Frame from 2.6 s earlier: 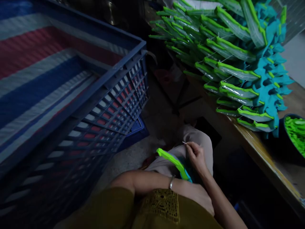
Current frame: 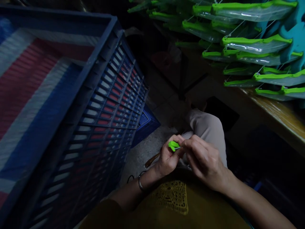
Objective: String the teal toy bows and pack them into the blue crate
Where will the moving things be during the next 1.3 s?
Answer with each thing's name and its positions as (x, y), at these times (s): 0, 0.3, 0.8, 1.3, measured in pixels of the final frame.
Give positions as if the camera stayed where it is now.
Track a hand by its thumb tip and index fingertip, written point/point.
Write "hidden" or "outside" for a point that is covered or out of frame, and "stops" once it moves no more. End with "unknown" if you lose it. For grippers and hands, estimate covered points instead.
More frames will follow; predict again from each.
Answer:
teal and green toy bow: (179, 159) (181, 158) (186, 155) (205, 172)
left hand: (185, 148)/(182, 149) (187, 147)/(183, 146) (188, 144)/(186, 139) (192, 139)/(191, 126)
right hand: (187, 150)/(178, 147) (184, 148)/(174, 146) (185, 140)/(180, 140) unknown

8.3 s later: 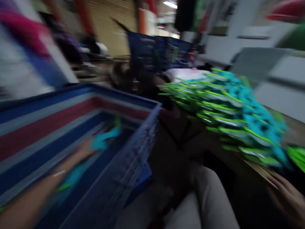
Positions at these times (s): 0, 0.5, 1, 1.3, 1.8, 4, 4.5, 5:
teal and green toy bow: hidden hidden (231, 119) (228, 151) (217, 164) hidden hidden (204, 171)

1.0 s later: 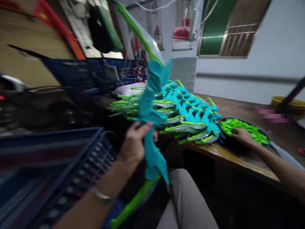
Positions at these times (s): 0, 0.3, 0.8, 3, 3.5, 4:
teal and green toy bow: (148, 124) (162, 152) (155, 169) hidden hidden (138, 186)
left hand: (153, 120)/(154, 128) (168, 154)/(166, 159) (159, 170)/(162, 167) unknown
right hand: (230, 135)/(229, 134) (228, 129)/(226, 127) (164, 173)/(159, 170) (233, 126)/(234, 125) (228, 126)/(230, 126) (234, 127)/(241, 128)

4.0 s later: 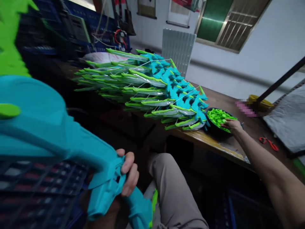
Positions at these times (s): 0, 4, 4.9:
teal and green toy bow: (113, 175) (123, 184) (181, 164)
small green plastic cap: (230, 119) (133, 174) hidden
left hand: (102, 159)/(115, 151) (113, 183)/(131, 165) (191, 177)/(177, 160)
right hand: (220, 118)/(225, 119) (109, 215)/(126, 171) (189, 175)/(188, 158)

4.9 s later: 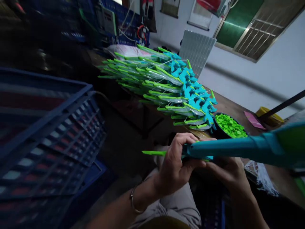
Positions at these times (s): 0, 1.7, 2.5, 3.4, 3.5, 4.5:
teal and green toy bow: (195, 151) (178, 165) (176, 183) (176, 181) (176, 179) (172, 178)
small green plastic cap: hidden (179, 162) (181, 184) (180, 183) (179, 181) (174, 179)
left hand: (205, 161)/(195, 146) (178, 160)/(181, 163) (181, 187)/(177, 190) (178, 189)/(170, 188) (178, 186)/(170, 185) (174, 182)/(168, 179)

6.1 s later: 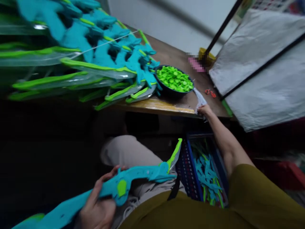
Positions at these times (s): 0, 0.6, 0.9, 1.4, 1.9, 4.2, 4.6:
teal and green toy bow: (117, 186) (130, 185) (122, 190) (116, 201) (119, 200) outside (91, 197)
white bowstring: (199, 109) (140, 152) (128, 160) (133, 152) (142, 149) (151, 137) hidden
small green plastic cap: (122, 188) (136, 189) (126, 195) (120, 205) (125, 204) hidden (95, 203)
left hand: (103, 174)/(109, 176) (127, 175)/(134, 166) (115, 188)/(127, 172) (110, 201)/(125, 182) (108, 200)/(122, 183) unknown
right hand: (196, 110)/(198, 109) (140, 195)/(141, 192) (131, 159)/(139, 164) (140, 107)/(142, 112) (165, 105)/(165, 108) (151, 137)/(152, 135) unknown

